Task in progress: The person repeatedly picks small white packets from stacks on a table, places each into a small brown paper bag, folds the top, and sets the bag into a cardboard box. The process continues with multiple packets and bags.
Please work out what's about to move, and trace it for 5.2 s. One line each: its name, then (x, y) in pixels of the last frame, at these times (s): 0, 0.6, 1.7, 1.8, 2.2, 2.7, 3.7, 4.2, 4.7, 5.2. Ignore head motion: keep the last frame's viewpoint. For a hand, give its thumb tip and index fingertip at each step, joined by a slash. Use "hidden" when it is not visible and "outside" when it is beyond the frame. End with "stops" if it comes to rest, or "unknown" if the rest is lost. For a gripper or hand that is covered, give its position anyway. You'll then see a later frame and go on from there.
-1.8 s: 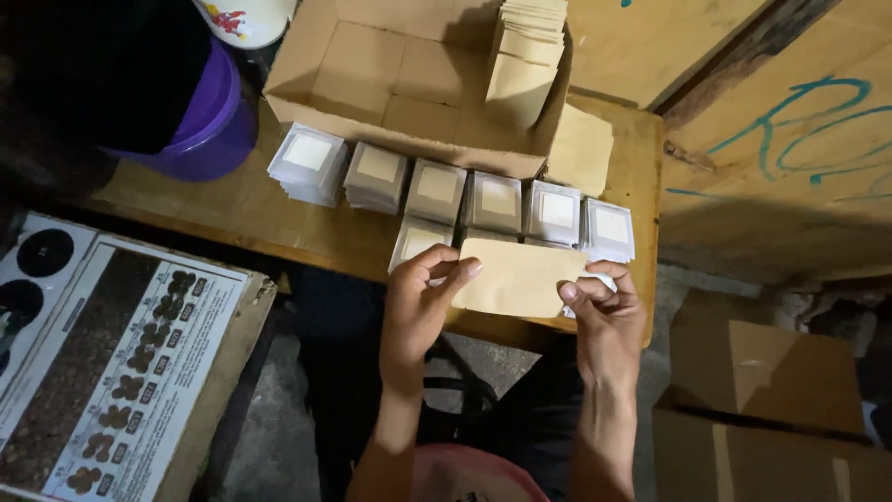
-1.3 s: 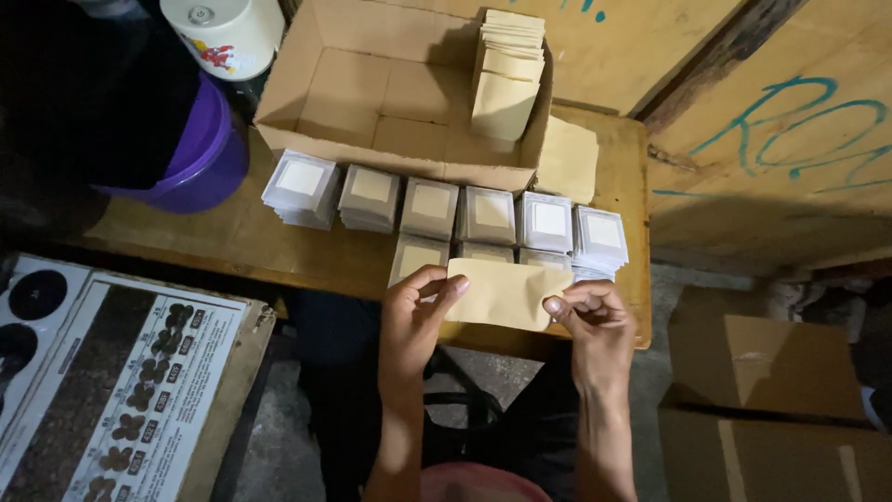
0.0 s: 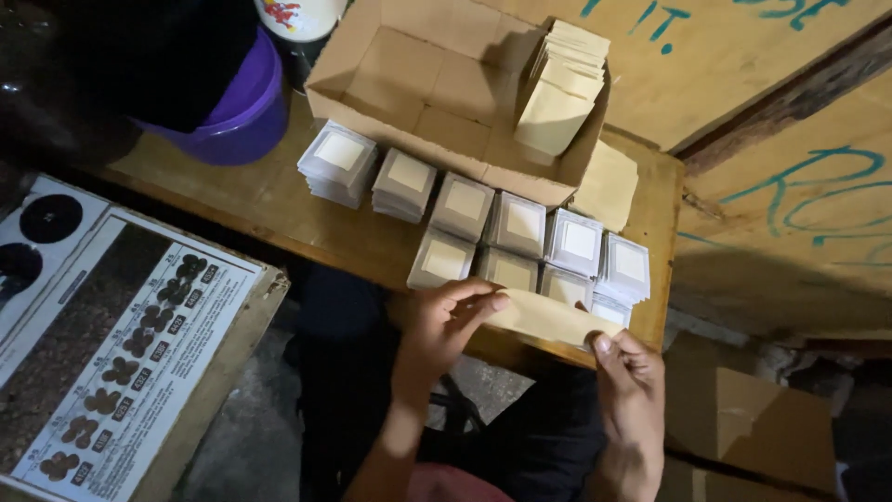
small brown paper bag: (549, 318) (558, 309) (557, 293) (561, 284) (522, 289) (486, 269) (489, 266) (493, 270) (498, 273) (502, 275)
small white packet: (609, 311) (609, 311) (609, 311) (609, 311) (609, 311) (609, 311) (655, 325) (588, 334) (584, 325) (584, 317)
left hand: (504, 300)/(508, 309) (511, 311)/(515, 278) (486, 285)/(472, 241) (496, 290)/(456, 228) (537, 312)/(495, 237) (510, 287)/(460, 229) (503, 280)/(474, 233) (509, 282)/(467, 234) (519, 281)/(463, 238) (526, 281)/(457, 236)
right hand: (600, 340)/(593, 355) (611, 323)/(597, 348) (607, 331)/(584, 324) (582, 348)/(583, 309) (524, 367)/(545, 306) (656, 320)/(659, 313) (654, 347)/(658, 342) (579, 351)/(599, 344) (569, 330)/(575, 329) (572, 323)/(579, 321)

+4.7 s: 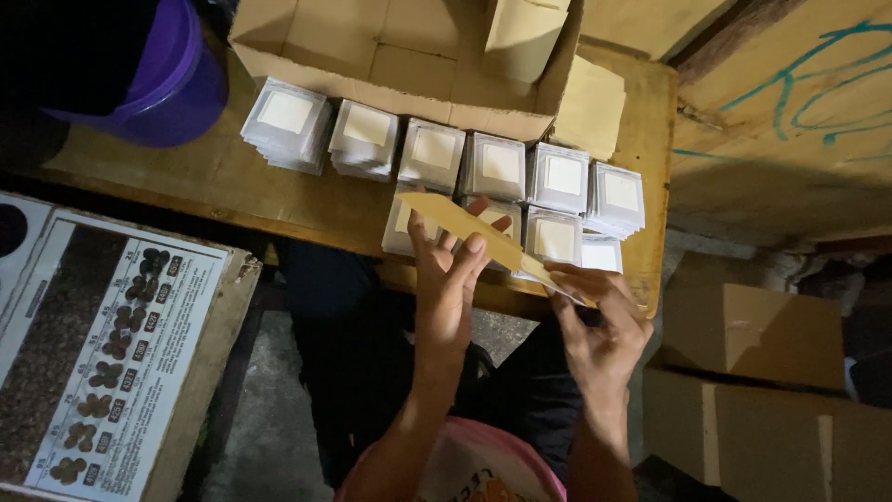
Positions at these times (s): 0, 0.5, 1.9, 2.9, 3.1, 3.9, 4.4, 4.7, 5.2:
small brown paper bag: (463, 229) (470, 230) (476, 231) (510, 245) (543, 231) (504, 239) (538, 107) (559, 14) (519, 26)
small white packet: (552, 280) (550, 271) (531, 281) hidden hidden hidden hidden hidden hidden
left hand: (483, 237)/(424, 194) (490, 236)/(416, 193) (492, 234)/(425, 200) (514, 242)/(442, 218) (487, 238)/(442, 186) (466, 208)/(463, 201) (493, 71)/(489, 58) outside (468, 24)/outside
right hand: (546, 281)/(552, 280) (549, 273)/(555, 271) (527, 277)/(535, 270) (540, 266)/(544, 262) (585, 246)/(593, 238) (566, 229)/(577, 230) (591, 106)/(608, 104) outside/(644, 2) (581, 7)/(573, 13)

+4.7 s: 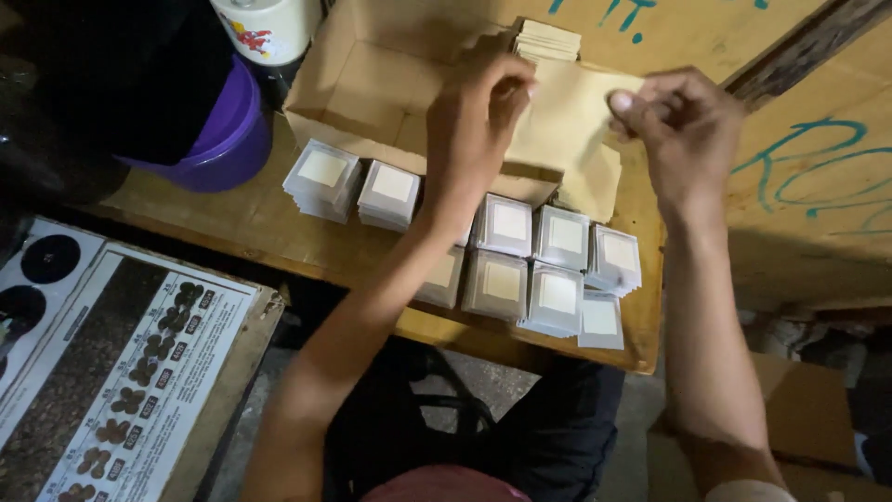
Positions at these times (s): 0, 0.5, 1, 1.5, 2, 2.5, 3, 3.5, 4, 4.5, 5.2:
small brown paper bag: (569, 119) (533, 109) stops
small brown paper bag: (590, 184) (590, 184) (590, 184) (590, 184) (590, 184) (590, 184) (608, 173) (672, 159) (584, 253) (557, 303) (549, 295)
left hand: (526, 85)/(523, 81) (488, 101)/(512, 80) (485, 105)/(506, 83) (488, 105)/(498, 80) (491, 104)/(503, 89) (497, 97)/(500, 73) (511, 157)/(505, 125) (497, 208)/(486, 177) (532, 254)/(522, 271) (508, 271)/(507, 276) (494, 272)/(491, 287)
right hand: (614, 95)/(633, 99) (583, 93)/(576, 97) (563, 98)/(568, 85) (568, 107)/(574, 83) (567, 105)/(575, 87) (623, 126)/(632, 116) (608, 185)/(630, 182) (664, 170)/(667, 169) (594, 256)/(591, 251) (569, 298)/(602, 285) (551, 303)/(571, 293)

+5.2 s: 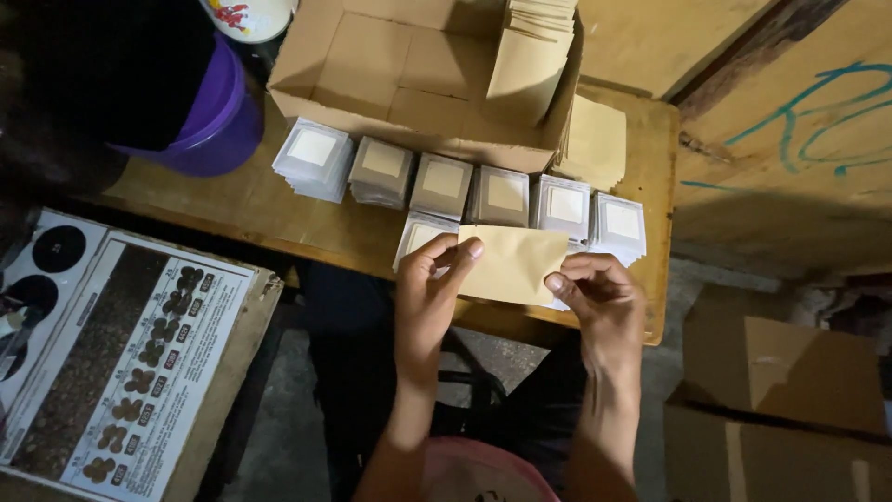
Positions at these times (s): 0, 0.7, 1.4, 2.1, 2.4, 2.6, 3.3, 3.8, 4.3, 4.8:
small brown paper bag: (511, 265) (518, 267) (534, 262) (506, 242) (494, 243) (490, 237) (468, 226) (469, 229) stops
small white packet: (596, 280) (596, 280) (596, 280) (596, 280) (596, 280) (596, 280) (602, 281) (607, 288) (609, 290) (648, 293)
left hand: (478, 247)/(477, 263) (494, 257)/(478, 271) (484, 269)/(487, 249) (490, 262)/(462, 192) (512, 261)/(474, 195) (510, 248)/(465, 193) (485, 236)/(444, 190) (485, 238)/(444, 194) (489, 241)/(448, 196) (483, 240)/(454, 196)
right hand: (540, 277)/(562, 266) (544, 282)/(539, 281) (580, 285)/(563, 275) (508, 316)/(520, 261) (498, 318)/(510, 256) (497, 309)/(502, 265) (589, 302)/(630, 281) (584, 318)/(639, 298) (595, 305)/(633, 300) (646, 311)/(664, 296)

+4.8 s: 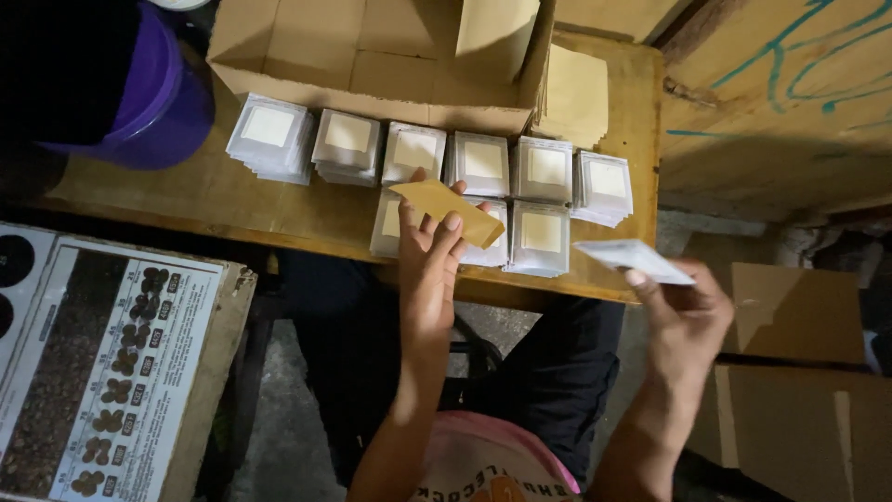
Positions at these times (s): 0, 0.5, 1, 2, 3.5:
small brown paper bag: (447, 212) (449, 217) (457, 219) (456, 222) (506, 211)
small white packet: (634, 261) (532, 261) (525, 261) (502, 254) hidden
left hand: (455, 220)/(423, 173) (466, 220)/(424, 177) (476, 227)/(417, 180) (471, 219)/(419, 194) (462, 230)/(468, 234)
right hand: (633, 278)/(652, 261) (530, 266)/(539, 260) (519, 261)/(525, 252) (503, 254)/(522, 247) (535, 244)/(562, 174)

